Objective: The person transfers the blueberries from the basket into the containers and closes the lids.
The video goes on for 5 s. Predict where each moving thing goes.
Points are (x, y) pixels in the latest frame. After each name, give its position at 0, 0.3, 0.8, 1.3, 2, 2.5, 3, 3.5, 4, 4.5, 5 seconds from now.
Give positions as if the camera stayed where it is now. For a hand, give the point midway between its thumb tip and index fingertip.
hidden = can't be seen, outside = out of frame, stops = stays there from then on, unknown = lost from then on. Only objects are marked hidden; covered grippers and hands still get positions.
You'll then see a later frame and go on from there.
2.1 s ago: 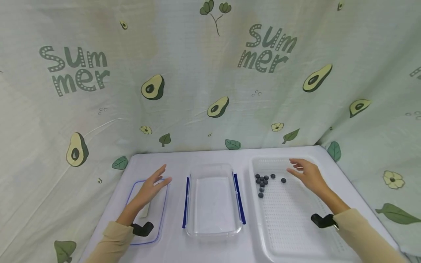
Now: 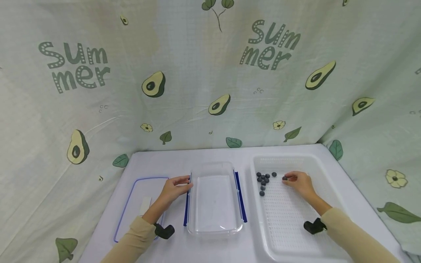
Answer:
blueberry: (285, 178) (285, 178) (284, 177) (284, 173) (280, 167) (273, 166) (260, 165) (248, 167) (236, 171) (229, 176) (226, 180)
right hand: (289, 182) (288, 181) (287, 180) (287, 176) (283, 170) (277, 168) (262, 168) (249, 170) (238, 174) (230, 180) (226, 184)

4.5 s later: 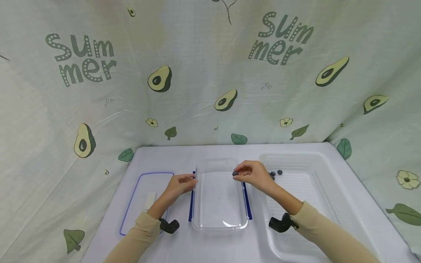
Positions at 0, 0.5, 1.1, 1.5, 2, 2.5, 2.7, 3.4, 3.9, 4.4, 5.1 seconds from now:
blueberry: (235, 173) (232, 178) (203, 214) stops
right hand: (236, 177) (232, 182) (231, 182) (233, 178) (239, 172) (249, 167) (254, 166) (269, 174) (273, 182) (273, 186) (271, 190)

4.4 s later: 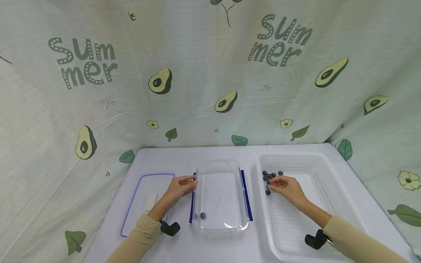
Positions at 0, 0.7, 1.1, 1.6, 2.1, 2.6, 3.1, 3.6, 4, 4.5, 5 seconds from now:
blueberry: (268, 192) (268, 192) (268, 191) (268, 191) (267, 187) (270, 185) (271, 179) (268, 172) (262, 169) (254, 168) (244, 168)
right hand: (273, 187) (272, 191) (271, 194) (270, 196) (271, 192) (274, 189) (275, 181) (272, 174) (265, 171) (257, 168) (247, 170)

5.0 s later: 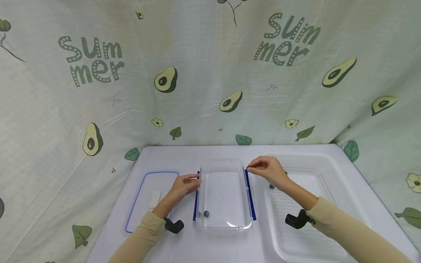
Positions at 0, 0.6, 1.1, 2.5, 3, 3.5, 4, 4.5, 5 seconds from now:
blueberry: (248, 168) (238, 169) (235, 172) (223, 182) stops
right hand: (251, 170) (241, 171) (237, 174) (262, 167) (273, 174) (276, 183) (277, 187) stops

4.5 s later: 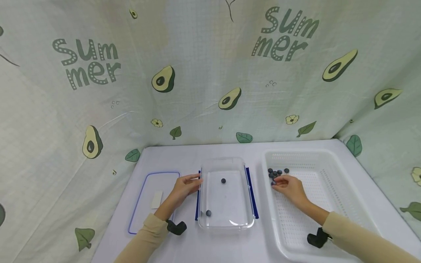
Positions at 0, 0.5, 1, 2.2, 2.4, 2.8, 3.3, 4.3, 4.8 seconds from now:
blueberry: (273, 183) (273, 185) (274, 184) (276, 168) (275, 164) (266, 160) (253, 158) (239, 164) (234, 170)
right hand: (277, 187) (276, 188) (276, 187) (279, 170) (278, 166) (269, 161) (257, 159) (241, 167) (236, 173)

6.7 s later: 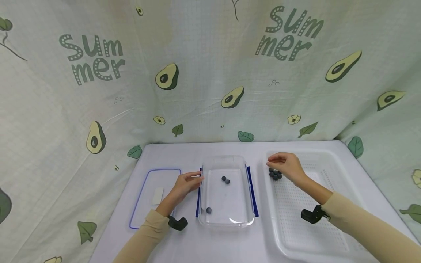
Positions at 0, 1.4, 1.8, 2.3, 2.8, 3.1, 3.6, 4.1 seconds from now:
blueberry: (287, 170) (287, 170) (287, 170) (286, 170) (287, 169) (289, 168) (295, 163) (292, 159)
right hand: (272, 164) (291, 168) (292, 171) (292, 172) (292, 172) (293, 171) (299, 166) (296, 160)

